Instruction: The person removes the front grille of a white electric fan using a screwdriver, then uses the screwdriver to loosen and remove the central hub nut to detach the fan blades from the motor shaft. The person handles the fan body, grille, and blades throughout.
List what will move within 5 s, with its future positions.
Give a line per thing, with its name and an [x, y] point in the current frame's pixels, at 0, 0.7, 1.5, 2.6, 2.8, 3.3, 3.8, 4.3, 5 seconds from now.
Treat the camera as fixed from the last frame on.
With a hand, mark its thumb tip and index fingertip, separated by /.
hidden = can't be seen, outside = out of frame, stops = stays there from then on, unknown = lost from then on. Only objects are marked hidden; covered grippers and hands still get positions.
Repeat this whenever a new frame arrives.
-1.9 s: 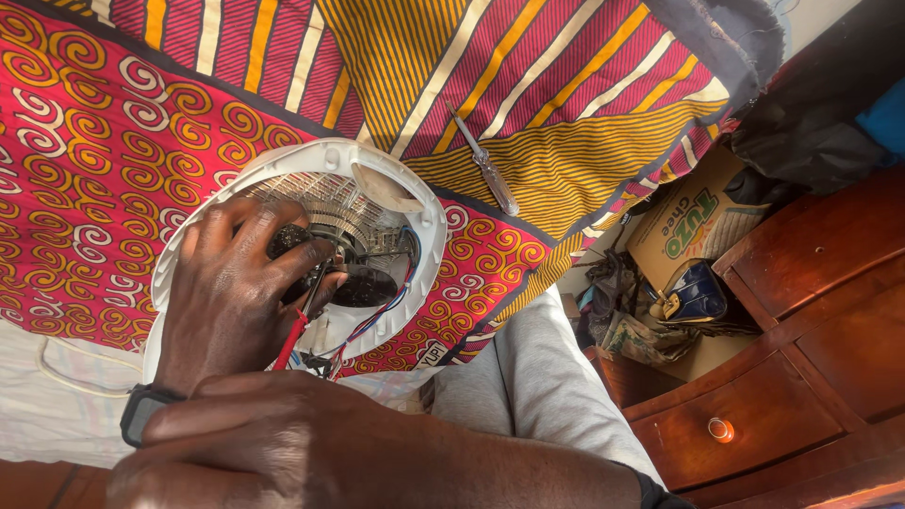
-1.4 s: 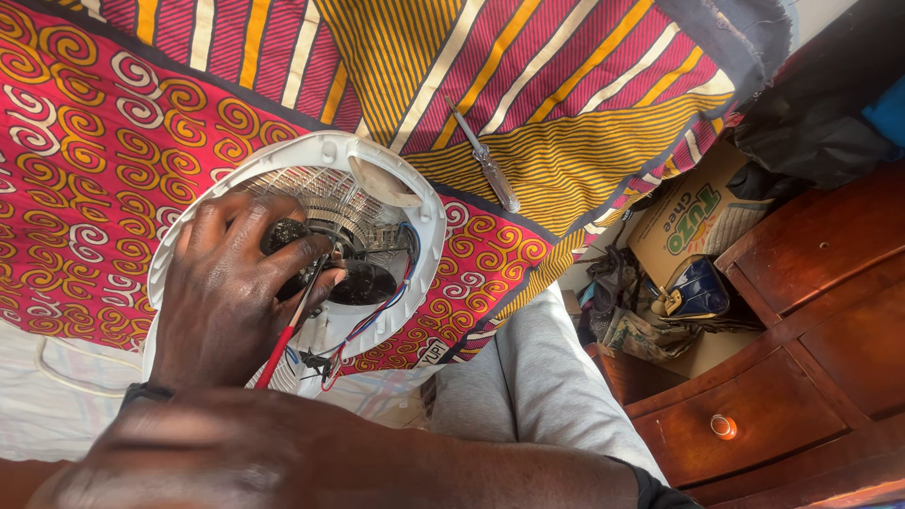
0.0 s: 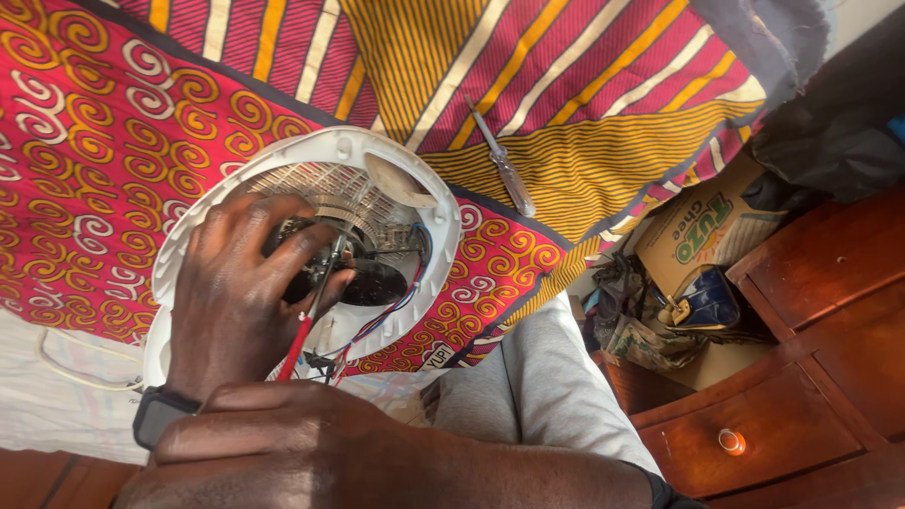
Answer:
yellow and black screwdriver with red shaft: [293, 353] [293, 347] [299, 350] outside outside outside [272, 500] [330, 372] [313, 369]
left hand: [348, 274]/[330, 233] [351, 280]/[330, 232] [352, 281]/[331, 237] [354, 288]/[317, 218] [358, 286]/[330, 226] [355, 286]/[347, 257] [352, 282]/[344, 258] [349, 278]/[340, 255] [354, 287]/[336, 244]
right hand: [174, 382]/[159, 330] outside/[202, 496] outside/[206, 499] outside outside outside outside outside outside

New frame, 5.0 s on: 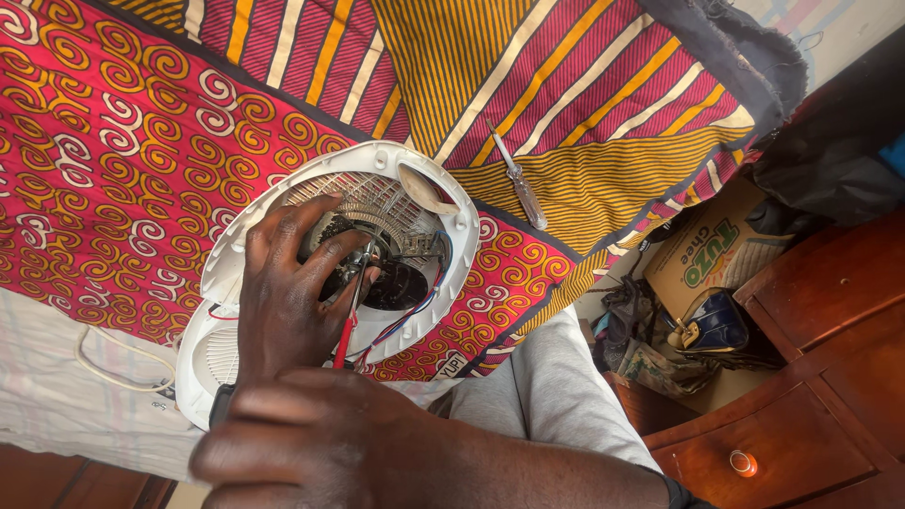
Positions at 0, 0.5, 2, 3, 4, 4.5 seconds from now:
yellow and black screwdriver with red shaft: [344, 346] [334, 340] [344, 335] [437, 398] [525, 149] [525, 149]
white electric fan body with black blades: [351, 257] [350, 253] [349, 254] [346, 261] [323, 272] [324, 268]
left hand: [378, 277]/[362, 238] [377, 276]/[369, 246] [368, 279]/[367, 227] [366, 287]/[343, 218] [364, 293]/[298, 217] [365, 296]/[300, 223]
right hand: outside/[253, 498] outside/[223, 491] [283, 496]/[257, 463] [394, 433]/[406, 390] [392, 265]/[391, 255] [391, 272]/[379, 264]

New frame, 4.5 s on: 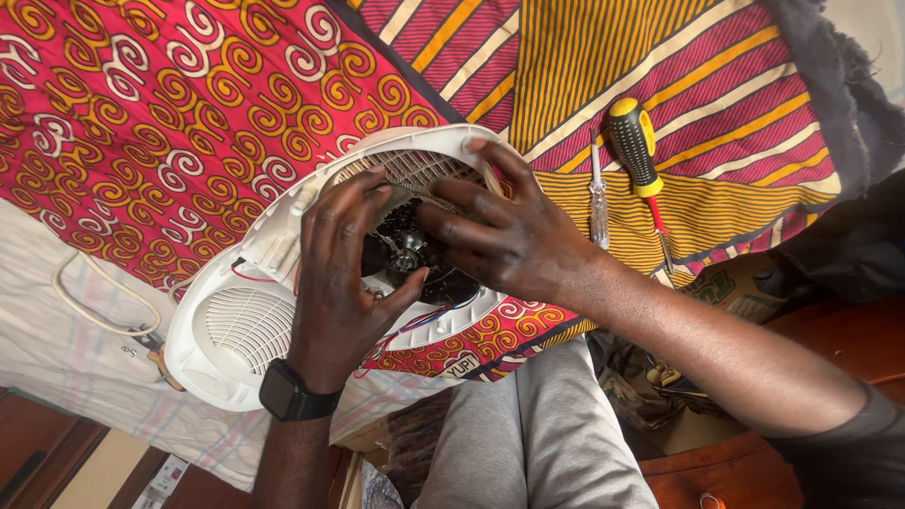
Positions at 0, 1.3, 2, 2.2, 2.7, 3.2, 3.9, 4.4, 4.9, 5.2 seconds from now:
white electric fan body with black blades: [396, 238] [388, 239] [393, 232] [390, 233] [387, 234] [387, 232] [388, 231] [389, 228] [391, 224] [383, 222]
left hand: [425, 274]/[388, 186] [421, 274]/[356, 185] [422, 273]/[356, 192] [421, 272]/[360, 189] [421, 272]/[361, 184] [422, 271]/[357, 183] [422, 267]/[357, 187] [421, 268]/[367, 194] [422, 269]/[369, 190] [415, 261]/[383, 215]
right hand: [454, 255]/[444, 244] [444, 248]/[431, 222] [454, 249]/[434, 227] [446, 253]/[423, 224] [467, 254]/[437, 243] [457, 249]/[428, 227] [466, 249]/[432, 229] [467, 243]/[446, 226] [463, 252]/[427, 247] [460, 231]/[422, 222]

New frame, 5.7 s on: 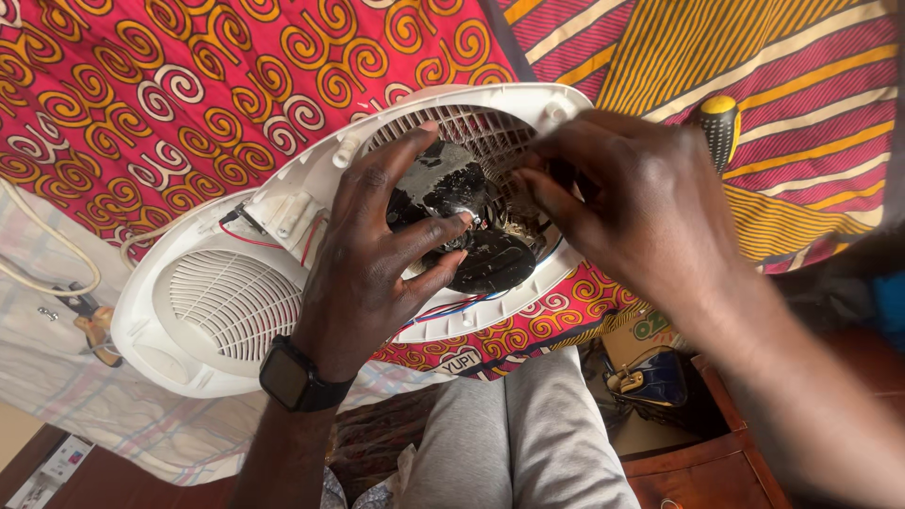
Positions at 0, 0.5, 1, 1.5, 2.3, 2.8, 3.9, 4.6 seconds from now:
yellow and black screwdriver with red shaft: [718, 134] [718, 134] [718, 134] [718, 134] outside outside [592, 467] outside
white electric fan body with black blades: [431, 212] [432, 213] [439, 197] [439, 197] [426, 226] [433, 233] [432, 228] [456, 230]
left hand: [460, 259]/[463, 225] [446, 262]/[440, 219] [447, 258]/[441, 211] [448, 255]/[439, 212] [450, 249]/[370, 143] [454, 249]/[407, 152] [453, 246]/[398, 146] [433, 257]/[490, 209]
right hand: [522, 175]/[535, 160] [464, 242]/[490, 224] [478, 231]/[488, 228] [480, 250]/[490, 227] outside [580, 457]/outside [556, 428]/[688, 467] outside

